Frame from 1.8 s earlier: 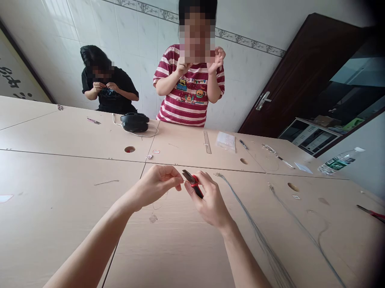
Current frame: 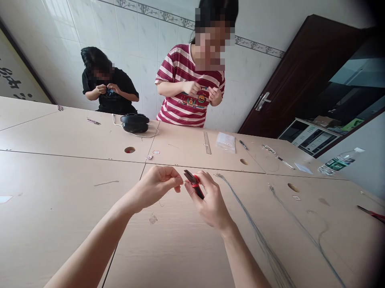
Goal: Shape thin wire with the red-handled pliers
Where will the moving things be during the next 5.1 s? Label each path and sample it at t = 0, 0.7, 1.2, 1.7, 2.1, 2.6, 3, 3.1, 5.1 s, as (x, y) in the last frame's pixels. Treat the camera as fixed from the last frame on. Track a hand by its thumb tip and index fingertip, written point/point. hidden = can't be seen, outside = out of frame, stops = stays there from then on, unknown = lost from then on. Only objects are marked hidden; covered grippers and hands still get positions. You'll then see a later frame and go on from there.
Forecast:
red-handled pliers: (194, 184) (194, 184) (194, 184) (198, 181) (199, 181) (202, 177) stops
thin wire strand: (183, 184) (183, 184) (183, 184) (140, 153) (110, 189) (177, 176) (167, 207) (168, 207) (134, 208)
left hand: (182, 180)/(182, 188) (182, 179)/(181, 188) (183, 179)/(182, 188) (129, 147)/(131, 149) (63, 137)/(53, 134) (183, 172)/(186, 167) (187, 176)/(190, 184) (187, 175)/(190, 186) (136, 140)/(148, 143)
right hand: (189, 184)/(189, 186) (189, 185)/(188, 186) (189, 184)/(188, 186) (193, 180)/(194, 185) (194, 181)/(194, 184) (193, 179)/(194, 183) (192, 179)/(193, 183) (191, 180)/(192, 182) (196, 180)/(197, 185)

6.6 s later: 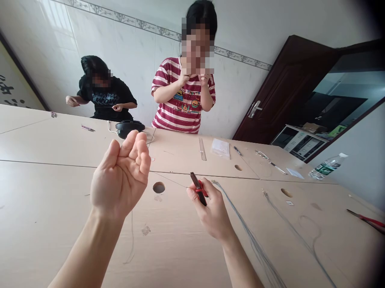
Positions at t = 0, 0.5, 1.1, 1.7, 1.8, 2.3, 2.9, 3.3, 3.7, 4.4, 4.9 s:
red-handled pliers: (199, 189) (200, 189) (206, 187) (209, 185) (209, 185) (205, 188) (199, 191) (200, 191) (204, 191) (202, 191) (198, 194)
thin wire strand: (158, 175) (160, 180) (189, 187) (193, 200) (193, 200) (188, 188) (187, 190) (187, 190) (186, 198) (180, 187) (173, 185)
left hand: (114, 145)/(129, 134) (143, 146)/(163, 148) (188, 184)/(190, 213) (194, 209)/(187, 239) (195, 208)/(187, 239) (187, 187)/(183, 192) (186, 188)/(183, 194) (185, 191)/(181, 198) (183, 217)/(168, 234) (170, 183)/(164, 220) (155, 157)/(176, 157)

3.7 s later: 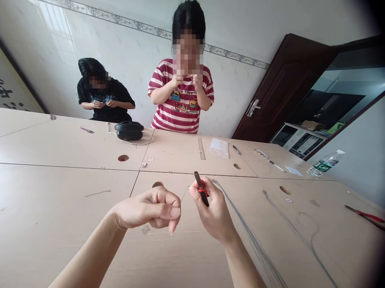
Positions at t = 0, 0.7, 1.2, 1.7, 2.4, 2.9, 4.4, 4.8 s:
red-handled pliers: (201, 189) (199, 189) (195, 192) (194, 192) (191, 194) (191, 194) (191, 188) (190, 188)
thin wire strand: (183, 196) (176, 185) (170, 184) (182, 189) (179, 187) (179, 187) (174, 175) (178, 178)
left hand: (180, 214)/(166, 231) (166, 181)/(159, 216) (153, 156)/(172, 157) (176, 170)/(185, 181) (181, 190)/(178, 199) (182, 191)/(180, 200) (172, 177)/(167, 183) (174, 180)/(170, 186)
right hand: (194, 188)/(196, 195) (192, 190)/(194, 196) (191, 192)/(191, 196) (192, 195)/(191, 197) (190, 197)/(187, 199) (190, 197)/(188, 200) (195, 196)/(189, 189) (195, 197)/(188, 191)

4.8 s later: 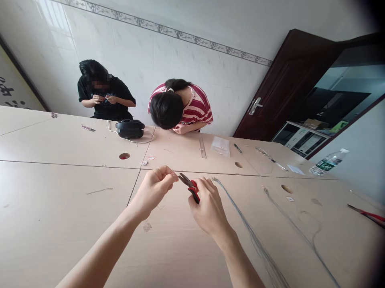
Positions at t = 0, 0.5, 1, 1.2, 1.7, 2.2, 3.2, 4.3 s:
left hand: (175, 178)/(171, 183) (180, 179)/(177, 187) (182, 179)/(180, 188) (181, 179)/(180, 188) (179, 185)/(185, 190) (177, 189)/(186, 194) (176, 187)/(178, 195) (177, 187)/(179, 194)
right hand: (195, 195)/(189, 189) (195, 195)/(188, 189) (193, 193)/(190, 195) stops

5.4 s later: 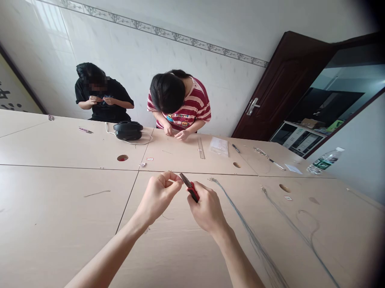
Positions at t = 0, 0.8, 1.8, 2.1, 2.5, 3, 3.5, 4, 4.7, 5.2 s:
red-handled pliers: (190, 187) (190, 187) (190, 187) (190, 188) (200, 184) (199, 187) (198, 188) (197, 190) (202, 187) (201, 189)
thin wire strand: (180, 178) (181, 177) (180, 177) (179, 176) (160, 219) (160, 221) (160, 221) (183, 188) (160, 182) (137, 168)
left hand: (182, 180)/(180, 187) (183, 179)/(180, 187) (181, 178)/(179, 188) (180, 177)/(177, 186) (180, 182)/(178, 190) (183, 186)/(179, 193) (184, 186)/(179, 194) (175, 180)/(177, 189) (130, 162)/(128, 174) (103, 149)/(104, 160)
right hand: (193, 195)/(194, 198) (194, 196)/(195, 198) (193, 196)/(196, 199) (191, 193)/(190, 195) (191, 185)/(190, 186) (189, 186)/(191, 192) (190, 188)/(192, 194) (194, 191)/(191, 192) (200, 187)/(198, 190) (198, 189)/(196, 192)

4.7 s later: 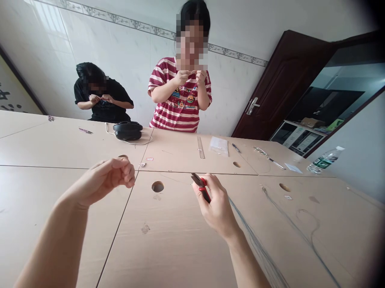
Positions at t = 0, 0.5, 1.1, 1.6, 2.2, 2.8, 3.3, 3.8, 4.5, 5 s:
red-handled pliers: (202, 187) (201, 189) (199, 190) (197, 193) (205, 188) (201, 191) (210, 187) (202, 189) (204, 189) (200, 194)
thin wire strand: (159, 182) (136, 168) (128, 173) (143, 210) (184, 202) (159, 177) (151, 178) (109, 231) (174, 199) (156, 181)
left hand: (129, 162)/(127, 174) (103, 149)/(104, 160) (99, 143)/(116, 157) unknown
right hand: (199, 187)/(198, 190) (197, 188)/(196, 191) (198, 192)/(196, 193) (195, 194)/(193, 196) (199, 187)/(200, 193) (196, 191)/(197, 196) (203, 187)/(205, 194) (200, 188)/(200, 194) (199, 189)/(200, 194) (198, 196)/(195, 198)

